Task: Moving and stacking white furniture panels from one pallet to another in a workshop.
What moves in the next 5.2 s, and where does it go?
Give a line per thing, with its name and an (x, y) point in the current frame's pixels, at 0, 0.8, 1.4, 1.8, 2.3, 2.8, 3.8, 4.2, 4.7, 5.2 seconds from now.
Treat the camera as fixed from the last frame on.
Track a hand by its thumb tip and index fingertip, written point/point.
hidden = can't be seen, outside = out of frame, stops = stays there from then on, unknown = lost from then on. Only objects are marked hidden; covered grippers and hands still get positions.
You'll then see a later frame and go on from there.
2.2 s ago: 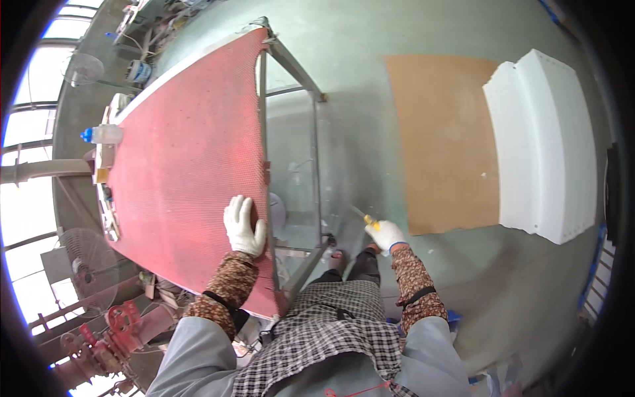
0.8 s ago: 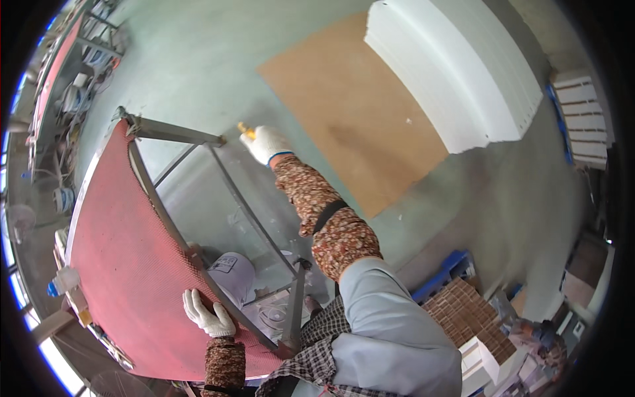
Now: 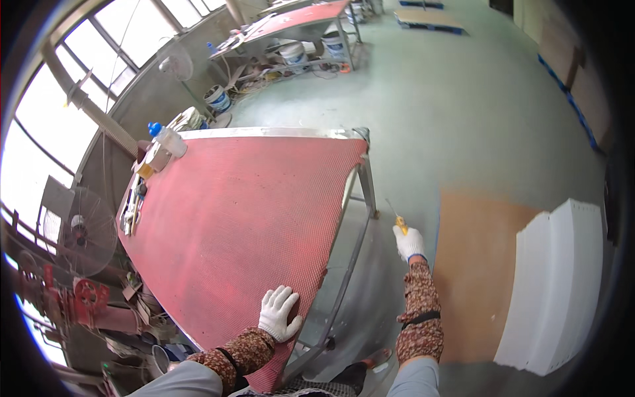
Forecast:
yellow air blow gun: (401, 223) (456, 217) (507, 228) (444, 205) hidden hidden (408, 298) (379, 364) (352, 380) (301, 376)
left hand: (299, 319)/(296, 295) (302, 320)/(299, 296) (297, 319)/(294, 296) (313, 239)/(306, 214) (322, 191)/(315, 171) (322, 189)/(313, 169) (308, 315)/(291, 302) (280, 340)/(265, 330) (269, 349)/(254, 338) (252, 352)/(242, 340)
right hand: (395, 228)/(400, 236) (453, 215)/(458, 226) (498, 229)/(506, 240) (441, 210)/(447, 219) (372, 243)/(367, 243) (376, 252)/(382, 254) (408, 310)/(419, 304) (377, 366)/(391, 361) (352, 391)/(366, 389) (299, 390)/(315, 388)

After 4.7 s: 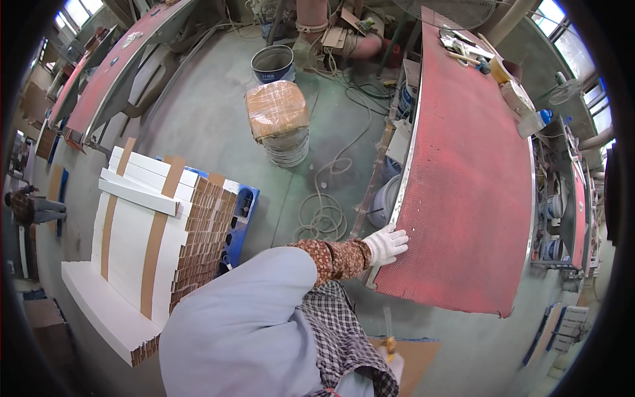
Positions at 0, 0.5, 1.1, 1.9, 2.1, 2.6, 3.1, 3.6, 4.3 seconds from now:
yellow air blow gun: (391, 345) (400, 315) (414, 261) (459, 185) (484, 172) (486, 182) (466, 177) (469, 186) (502, 158)
long translucent air hose: (322, 213) (322, 213) (322, 213) hidden hidden hidden (350, 184) (357, 184) (406, 207)
left hand: (393, 258)/(406, 245) (388, 239)/(403, 232) (402, 161)/(415, 152) (442, 149)/(459, 151) (453, 171)/(468, 182) (459, 195)/(456, 205) (458, 178)/(445, 178) (459, 183)/(446, 180) (500, 168)/(501, 179)
right hand: (381, 348)/(379, 354) (387, 316)/(385, 324) (407, 253)/(399, 267) (458, 177)/(447, 191) (482, 162)/(470, 175) (487, 153)/(487, 180) (542, 256)/(541, 237) (518, 268)/(513, 262) (419, 156)/(408, 157)

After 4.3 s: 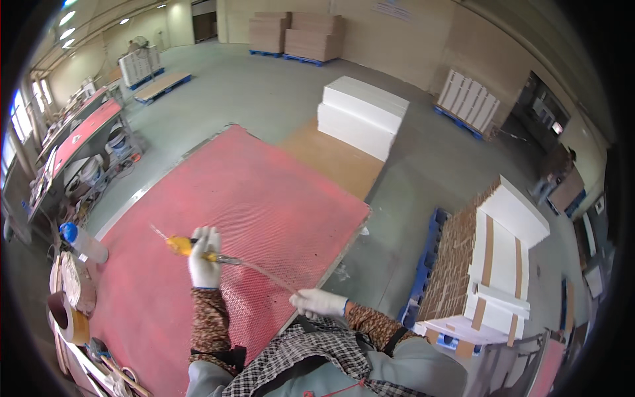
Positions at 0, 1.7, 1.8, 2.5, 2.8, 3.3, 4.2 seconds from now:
yellow air blow gun: (184, 246) hidden (164, 222) (405, 216) (408, 230) (416, 322) (418, 394)
long translucent air hose: (270, 277) (412, 248) (404, 272) (377, 359) outside outside hidden
left hand: (201, 238)/(200, 229) (140, 218)/(140, 224) (170, 210)/(168, 217) (409, 226)/(405, 223) (416, 239)/(410, 239) (422, 328)/(412, 330) outside/(422, 396)
right hand: (294, 299)/(296, 305) (450, 316)/(444, 322) (432, 326)/(424, 332) outside unknown

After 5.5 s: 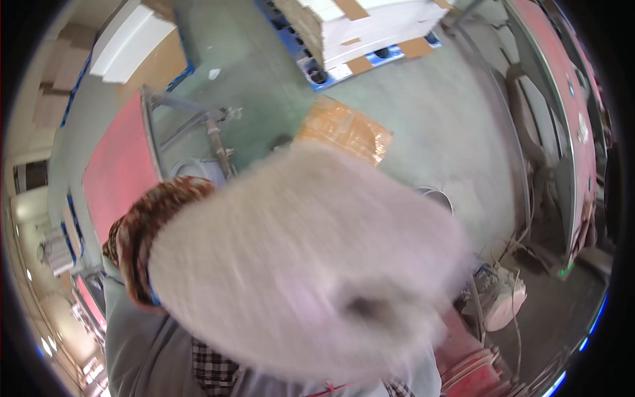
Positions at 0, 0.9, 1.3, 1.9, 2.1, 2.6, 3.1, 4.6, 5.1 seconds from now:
left hand: (400, 310)/(377, 298) (256, 157)/(251, 168) (233, 175)/(228, 180) (168, 197)/(169, 200) (156, 223)/(152, 229) (166, 254)/(163, 268) (163, 255)/(162, 268) (163, 252)/(162, 265) (166, 262)/(162, 273)
right hand: (408, 243)/(405, 249) (385, 150)/(389, 151) (316, 121)/(321, 118) (218, 130)/(223, 123) (194, 133)/(199, 126) (164, 152)/(167, 145) (164, 178)/(165, 171) (169, 138)/(171, 131) (58, 293)/(53, 274)

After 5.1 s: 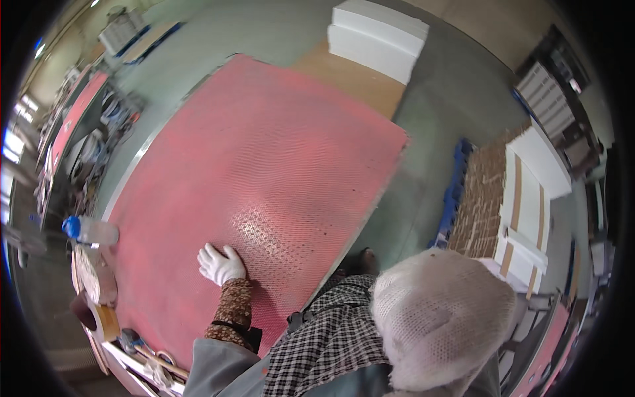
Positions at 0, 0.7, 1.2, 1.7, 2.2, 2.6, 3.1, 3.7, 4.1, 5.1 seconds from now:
left hand: (226, 247)/(207, 244) (221, 245)/(202, 243) (213, 243)/(198, 241) (231, 223)/(214, 219) (210, 240)/(193, 239) (208, 242)/(192, 241) (264, 178)/(246, 175) (469, 109)/(462, 114) (514, 115)/(503, 128) (522, 138)/(519, 141)
right hand: (372, 394)/(412, 342) (504, 378)/(532, 313) (523, 373)/(534, 331) (385, 305)/(388, 305) (384, 317)/(386, 319) (399, 302)/(400, 304) (424, 282)/(423, 287) (471, 211)/(469, 220) (489, 184)/(485, 191) (528, 150)/(520, 154)

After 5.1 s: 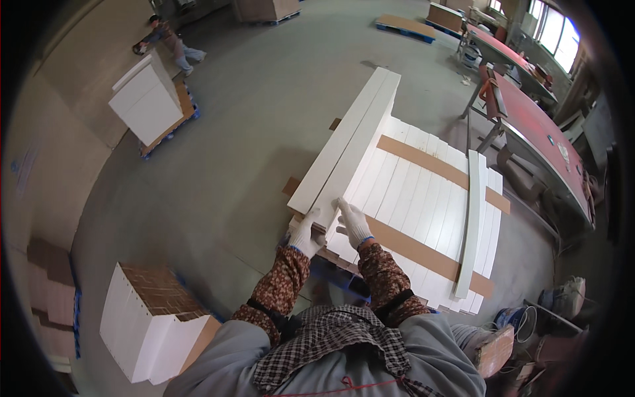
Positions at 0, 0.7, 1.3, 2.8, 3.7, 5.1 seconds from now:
long white furniture panel: (357, 147) (391, 171) (384, 189) (371, 165) stops
long white furniture panel: (337, 139) (337, 139) (337, 139) (335, 139) (358, 186) (396, 194)
left hand: (316, 211)/(318, 214) (366, 263)/(364, 257) (346, 281)/(348, 273) (311, 224)/(296, 210) (332, 296)/(323, 267) (384, 266)/(369, 268)
right hand: (340, 200)/(336, 207) (379, 229)/(375, 224) (358, 251)/(361, 242) (320, 192)/(314, 199) (353, 218)/(343, 220) (401, 207)/(385, 210)

